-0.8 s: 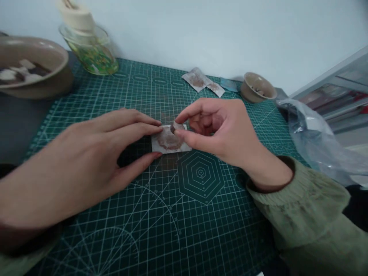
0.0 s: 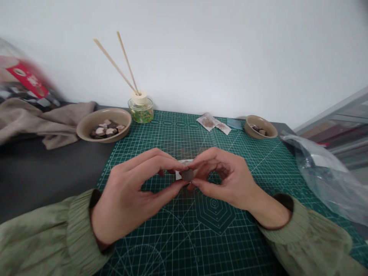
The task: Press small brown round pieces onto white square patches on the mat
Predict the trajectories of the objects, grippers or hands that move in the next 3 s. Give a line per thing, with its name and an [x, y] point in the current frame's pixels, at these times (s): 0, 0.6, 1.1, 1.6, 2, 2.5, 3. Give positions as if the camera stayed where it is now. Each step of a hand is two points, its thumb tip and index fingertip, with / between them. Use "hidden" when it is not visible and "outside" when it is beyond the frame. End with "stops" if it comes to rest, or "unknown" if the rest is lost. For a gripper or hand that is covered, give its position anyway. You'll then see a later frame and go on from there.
small brown round piece: [187, 175] [190, 177] [190, 177] [190, 176] [197, 168] [190, 171] [191, 170]
right hand: [186, 191]/[188, 169] [189, 198]/[192, 171] [187, 201]/[192, 170] [188, 196]/[190, 171] [197, 172]/[194, 168] [189, 173]/[190, 168] [190, 172]/[190, 169]

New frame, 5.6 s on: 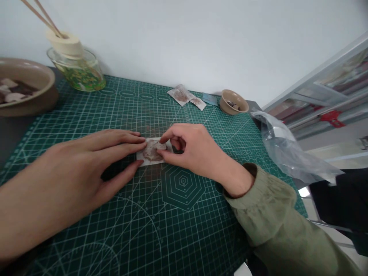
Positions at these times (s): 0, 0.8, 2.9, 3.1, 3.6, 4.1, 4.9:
small brown round piece: [161, 147] [148, 155] [148, 155] [152, 147] [159, 151] [154, 155] [140, 148]
right hand: [152, 151]/[155, 149] [152, 156]/[153, 153] [150, 156]/[151, 154] [151, 152]/[154, 150] [155, 155]/[154, 153] [154, 159]/[153, 155] [131, 180]/[145, 143]

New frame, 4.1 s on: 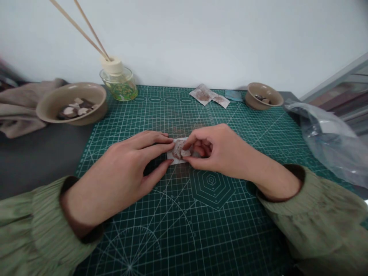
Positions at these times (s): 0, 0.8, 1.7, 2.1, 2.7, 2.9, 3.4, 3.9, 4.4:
small brown round piece: [185, 153] [179, 147] [178, 148] [179, 149] [180, 149] [179, 149] [181, 149] [181, 151] [193, 145]
left hand: [171, 161]/[177, 148] [179, 150]/[177, 144] [173, 151]/[173, 147] [171, 152]/[175, 147] [168, 156]/[177, 146] [174, 156]/[177, 147] [173, 155]/[177, 146] [173, 156]/[175, 149] [169, 155]/[177, 148]
right hand: [185, 157]/[185, 154] [174, 175]/[182, 142] [180, 176]/[182, 142] [181, 177]/[183, 144] [180, 178]/[183, 144] [179, 177]/[182, 144] [179, 176]/[183, 143] [182, 178]/[181, 142] [191, 151]/[190, 144]

